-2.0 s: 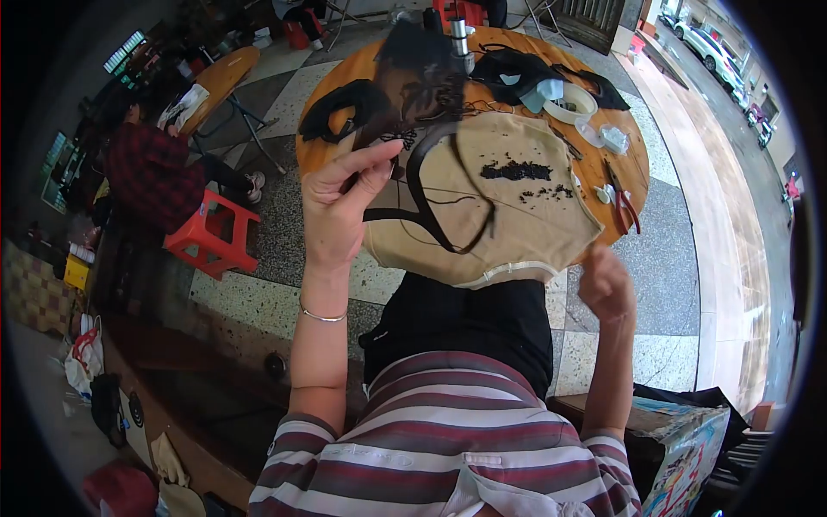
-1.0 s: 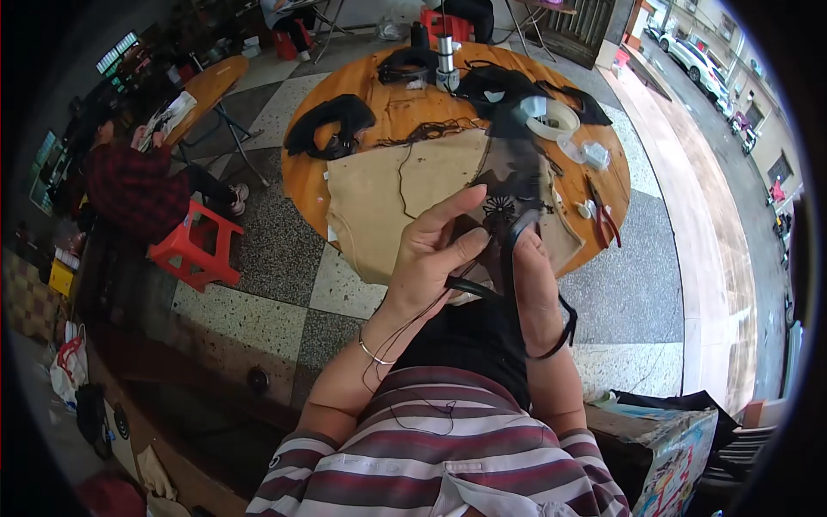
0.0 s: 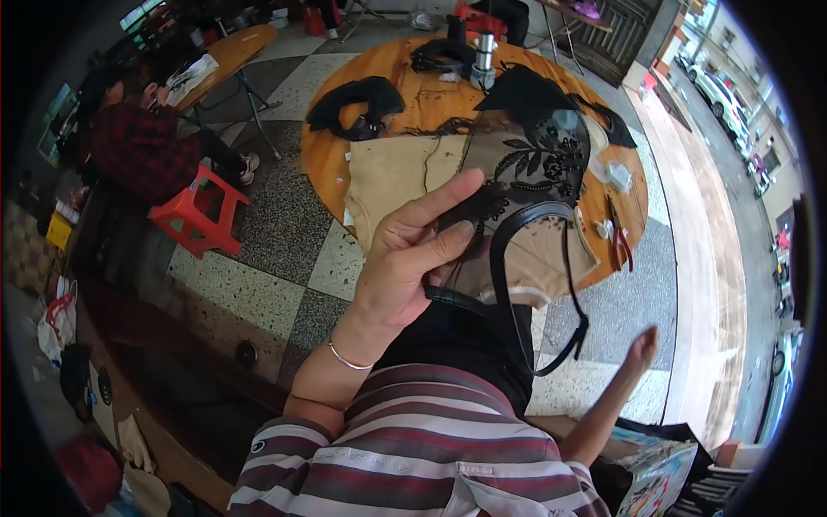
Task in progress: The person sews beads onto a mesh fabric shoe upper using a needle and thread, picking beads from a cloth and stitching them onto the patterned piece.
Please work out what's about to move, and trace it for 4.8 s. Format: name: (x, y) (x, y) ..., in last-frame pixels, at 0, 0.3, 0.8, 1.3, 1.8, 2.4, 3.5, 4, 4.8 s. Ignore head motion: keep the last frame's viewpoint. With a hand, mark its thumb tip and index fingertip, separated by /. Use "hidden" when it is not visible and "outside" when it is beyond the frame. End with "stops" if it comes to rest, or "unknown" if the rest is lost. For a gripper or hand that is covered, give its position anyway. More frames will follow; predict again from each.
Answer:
black mesh shoe upper: (514, 187) (393, 119) (490, 154) (356, 71) (592, 256) (566, 249) (564, 253) stops
needle with black thread: (650, 331) (645, 403) (635, 339) (648, 344) hidden hidden hidden hidden hidden
left hand: (468, 235)/(471, 174) (349, 167)/(348, 114) (477, 212)/(453, 129) (399, 176)/(419, 138) (551, 308)/(559, 251) (547, 289)/(544, 243) (542, 291)/(545, 251) stops
right hand: (656, 336)/(657, 333) (650, 392)/(649, 390) (640, 343)/(638, 342) (642, 346)/(649, 341) (506, 271)/(504, 259) (547, 284)/(543, 271) (541, 291)/(537, 277) (539, 286)/(539, 267) (542, 293)/(539, 273)

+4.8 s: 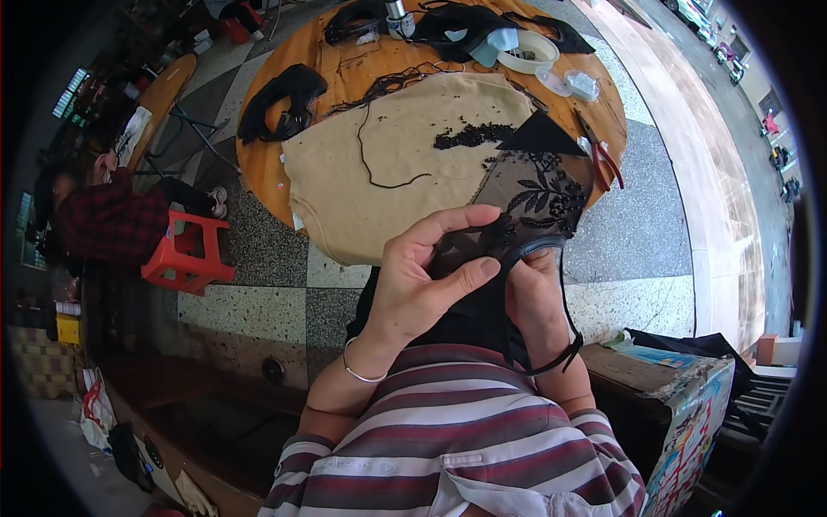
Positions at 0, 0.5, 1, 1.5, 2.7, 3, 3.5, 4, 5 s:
black mesh shoe upper: (523, 207) (464, 179) (434, 185) (323, 166) (303, 213) (300, 215) (263, 234) (300, 224) (319, 215)
needle with black thread: hidden (575, 209) (671, 206) (770, 322) (500, 176) (500, 177) (500, 174) (519, 164) (512, 153)
left hand: (496, 266)/(491, 211) (460, 248)/(445, 200) (421, 242)/(404, 196) (323, 217)/(297, 187) (314, 257)/(287, 226) (314, 262)/(284, 228) (286, 271)/(237, 243) (326, 273)/(272, 232) (350, 271)/(301, 224)
right hand: (504, 256)/(493, 233) (570, 215)/(573, 201) (700, 202)/(682, 177) (775, 335)/(775, 332) (510, 183)/(509, 178) (510, 183)/(508, 178) (510, 184)/(509, 179) (528, 168)/(530, 164) (528, 169)/(521, 156)

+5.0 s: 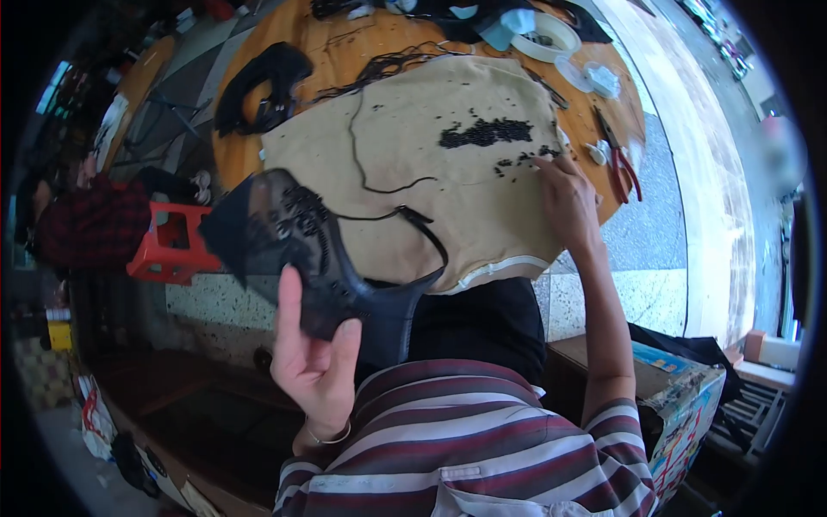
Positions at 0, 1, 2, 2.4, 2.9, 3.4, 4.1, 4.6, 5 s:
black mesh shoe upper: (308, 258) (300, 256) (339, 253) (341, 252) (342, 257) (348, 256) (327, 230) (203, 228) (125, 270)
needle with black thread: (531, 159) (335, 315) (361, 295) (366, 297) (364, 294) (364, 295) (358, 314) hidden (764, 356)
left hand: (351, 326)/(287, 270) (335, 326)/(285, 275) (354, 321)/(316, 244) (358, 322)/(321, 245) (360, 323)/(327, 246) (361, 322)/(332, 242) (369, 321)/(326, 251) (241, 333)/(210, 308) (162, 291)/(138, 280)
right hand: (549, 179)/(541, 163) (368, 328)/(350, 311) (375, 293)/(369, 287) (377, 297)/(372, 291) (372, 297)/(368, 291) (374, 295)/(366, 291) (384, 317)/(365, 307) (724, 387)/(706, 359) (765, 324)/(750, 325)

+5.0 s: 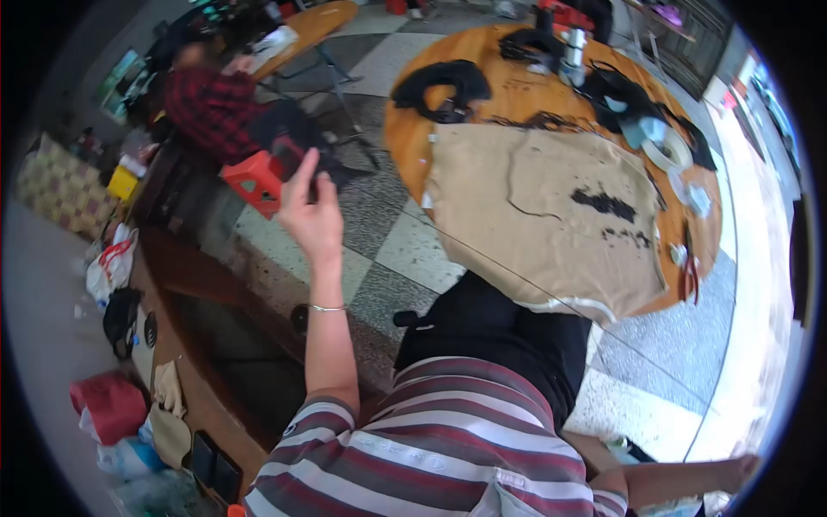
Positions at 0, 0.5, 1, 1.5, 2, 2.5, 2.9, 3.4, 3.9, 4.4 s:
black mesh shoe upper: (295, 142) (442, 190) (450, 214) (432, 223) (435, 224) (438, 222) (438, 223) (435, 223) stops
needle with black thread: hidden (710, 335) (629, 240) (629, 234) (627, 233) (627, 233) (627, 229) (628, 233) (646, 232) (458, 228)
left hand: (327, 175)/(315, 152) (468, 228)/(443, 194) (419, 225)/(401, 204) (406, 220)/(404, 208) (412, 224)/(416, 209) (416, 226)/(421, 211) (417, 231)/(423, 214) (425, 230)/(430, 220) (393, 262)/(431, 253) (453, 234)/(450, 228)

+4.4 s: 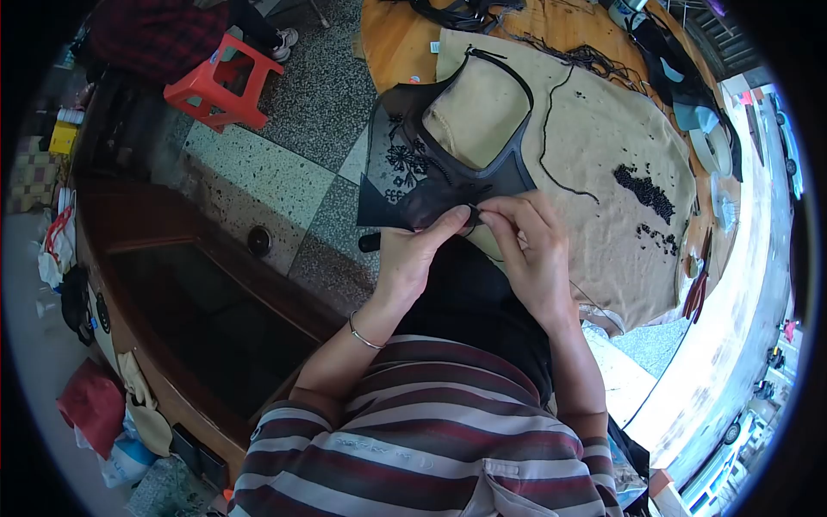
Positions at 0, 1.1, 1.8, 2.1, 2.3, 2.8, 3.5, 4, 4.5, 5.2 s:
black mesh shoe upper: (429, 178) (435, 160) (552, 215) (577, 239) (576, 242) (567, 242) (564, 223) (555, 219) (544, 228) (497, 192)
needle with black thread: (474, 211) (475, 256) (713, 300) (621, 312) (618, 306) (611, 302) (599, 285) (597, 276) (706, 329) (689, 491)
left hand: (462, 212)/(457, 199) (454, 191)/(453, 180) (568, 257)/(577, 225) (593, 290)/(612, 253) (598, 296)/(613, 269) (590, 292)/(601, 266) (589, 289)/(602, 261) (587, 284)/(593, 260) (563, 271)/(565, 245) (510, 230)/(507, 210)
right hand: (494, 221)/(495, 209) (489, 263)/(489, 254) (712, 300)/(713, 297) (614, 326)/(645, 324) (608, 321)/(639, 316) (604, 318)/(630, 307) (606, 292)/(612, 288) (599, 285)/(613, 273) (726, 348)/(726, 336) (680, 509)/(687, 504)

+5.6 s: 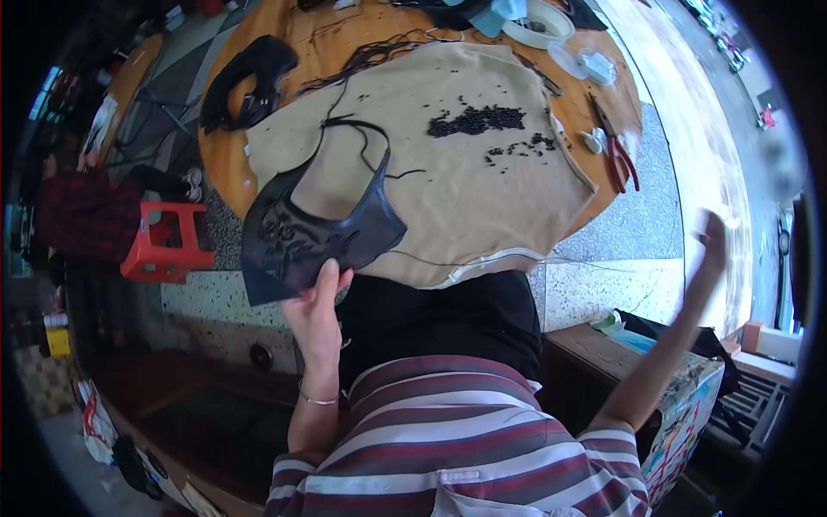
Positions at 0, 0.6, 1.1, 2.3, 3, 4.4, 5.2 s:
black mesh shoe upper: (317, 242) (314, 236) (315, 237) (302, 244) (314, 252) (338, 279) (335, 283)
needle with black thread: (704, 226) (530, 161) (528, 152) (339, 262) (350, 260) (366, 257) (367, 264)
left hand: (330, 262)/(320, 247) (324, 262)/(316, 249) (325, 264)/(319, 253) (332, 271)/(325, 257) (264, 242)/(246, 215) (347, 277)/(344, 278) (342, 286)/(351, 268)
right hand: (705, 245)/(709, 227) (541, 170)/(541, 164) (539, 166)/(537, 154) (355, 271)/(349, 261) (361, 269)/(361, 259) (371, 261)/(371, 257) (373, 268)/(368, 264)

